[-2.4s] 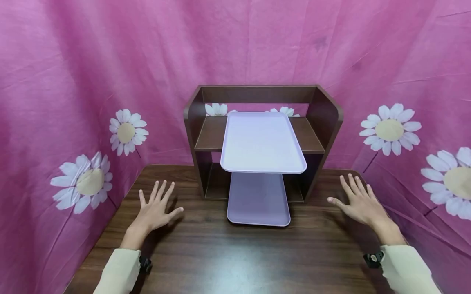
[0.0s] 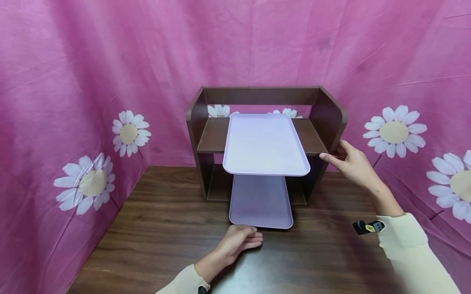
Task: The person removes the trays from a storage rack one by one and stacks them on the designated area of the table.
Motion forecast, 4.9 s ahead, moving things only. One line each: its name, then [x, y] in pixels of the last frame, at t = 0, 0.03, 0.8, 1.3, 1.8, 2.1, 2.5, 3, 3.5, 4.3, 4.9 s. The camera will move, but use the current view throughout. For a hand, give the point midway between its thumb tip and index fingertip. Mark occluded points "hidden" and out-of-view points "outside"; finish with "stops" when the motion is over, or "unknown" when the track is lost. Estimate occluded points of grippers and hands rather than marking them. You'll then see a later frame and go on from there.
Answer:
lilac plastic tray: [261, 196] [261, 196] [260, 196] [256, 196] [255, 195] [254, 195] [258, 198] [260, 199] [256, 198] [254, 202] [256, 204]
left hand: [261, 234] [261, 234] [259, 223] [254, 221] [250, 217] [247, 217] [243, 214] [238, 212] [227, 207] [216, 206] [211, 204]

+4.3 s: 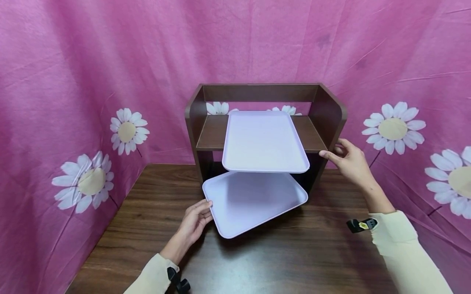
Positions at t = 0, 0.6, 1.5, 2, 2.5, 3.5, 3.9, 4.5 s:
lilac plastic tray: [254, 199] [255, 202] [257, 212] [258, 222] [256, 229] [256, 236] stops
left hand: [216, 204] [211, 202] [210, 208] [212, 214] [212, 220] [218, 226] [217, 227] [215, 230]

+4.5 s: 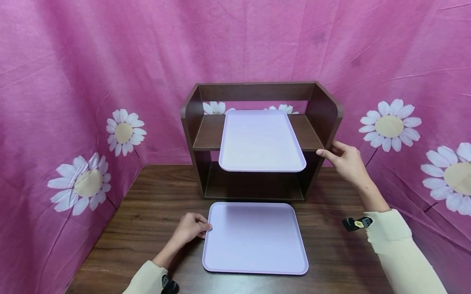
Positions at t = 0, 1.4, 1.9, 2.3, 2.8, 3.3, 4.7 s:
left hand: [213, 230] [209, 223] [208, 213] [215, 201] [230, 185] [241, 178] [259, 165]

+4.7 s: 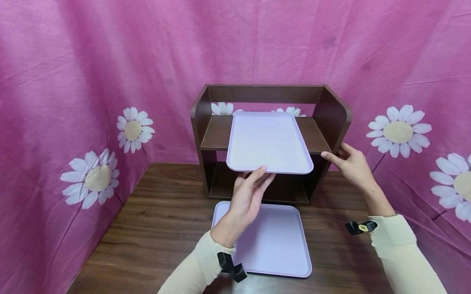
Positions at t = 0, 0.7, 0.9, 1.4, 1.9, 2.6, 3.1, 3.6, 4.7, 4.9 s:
left hand: [266, 165] [266, 164] [264, 164] [259, 166] [254, 165] [248, 163] [238, 163] [229, 160] [215, 157] [212, 156]
right hand: [333, 150] [334, 150] [334, 149] [334, 150] [334, 150] [334, 150] [334, 149] [333, 150] [339, 153] [342, 155]

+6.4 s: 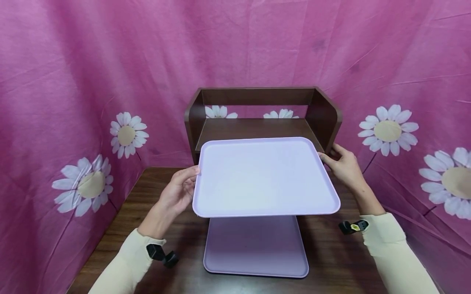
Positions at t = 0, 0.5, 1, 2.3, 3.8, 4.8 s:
lilac plastic tray: [262, 176] [257, 186] [255, 199] [256, 223] [254, 235] [254, 237]
left hand: [204, 171] [200, 180] [200, 190] [207, 214] [211, 228] [216, 229]

